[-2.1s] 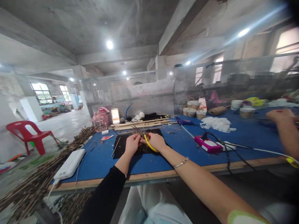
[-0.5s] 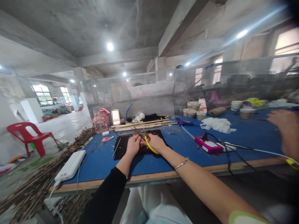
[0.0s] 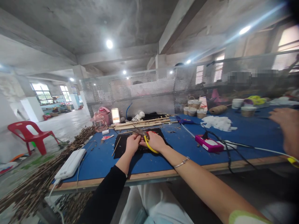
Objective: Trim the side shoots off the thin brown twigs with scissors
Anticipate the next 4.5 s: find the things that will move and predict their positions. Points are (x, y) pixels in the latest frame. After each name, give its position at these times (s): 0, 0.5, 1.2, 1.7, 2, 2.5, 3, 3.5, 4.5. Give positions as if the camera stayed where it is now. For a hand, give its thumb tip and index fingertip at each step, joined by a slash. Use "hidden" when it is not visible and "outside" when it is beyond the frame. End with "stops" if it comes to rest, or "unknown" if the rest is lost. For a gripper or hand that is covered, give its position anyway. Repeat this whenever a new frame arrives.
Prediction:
yellow-handled scissors: (145, 137) (145, 138) (147, 133) (161, 125) (163, 129) (159, 130) (155, 131) (149, 133) (146, 134)
thin brown twig: hidden hidden hidden hidden hidden hidden (127, 132) (137, 128) (142, 133)
pile of brown twig clippings: (143, 148) (143, 148) (143, 148) (149, 142) (139, 140) (150, 140) (142, 145) stops
left hand: (141, 136)/(143, 136) (141, 136)/(142, 136) (140, 135)/(140, 135) (146, 137)/(145, 139) (162, 146)/(161, 145) (141, 132)/(142, 131) (131, 133)/(131, 134) (137, 129)/(139, 129) (143, 134)/(145, 132)
right hand: (141, 144)/(148, 137) (140, 143)/(148, 138) (143, 137)/(150, 137) (159, 123)/(158, 131) (160, 130)/(163, 135) (158, 134)/(159, 133) (155, 135)/(155, 133) (146, 137)/(151, 135) (142, 140)/(148, 135)

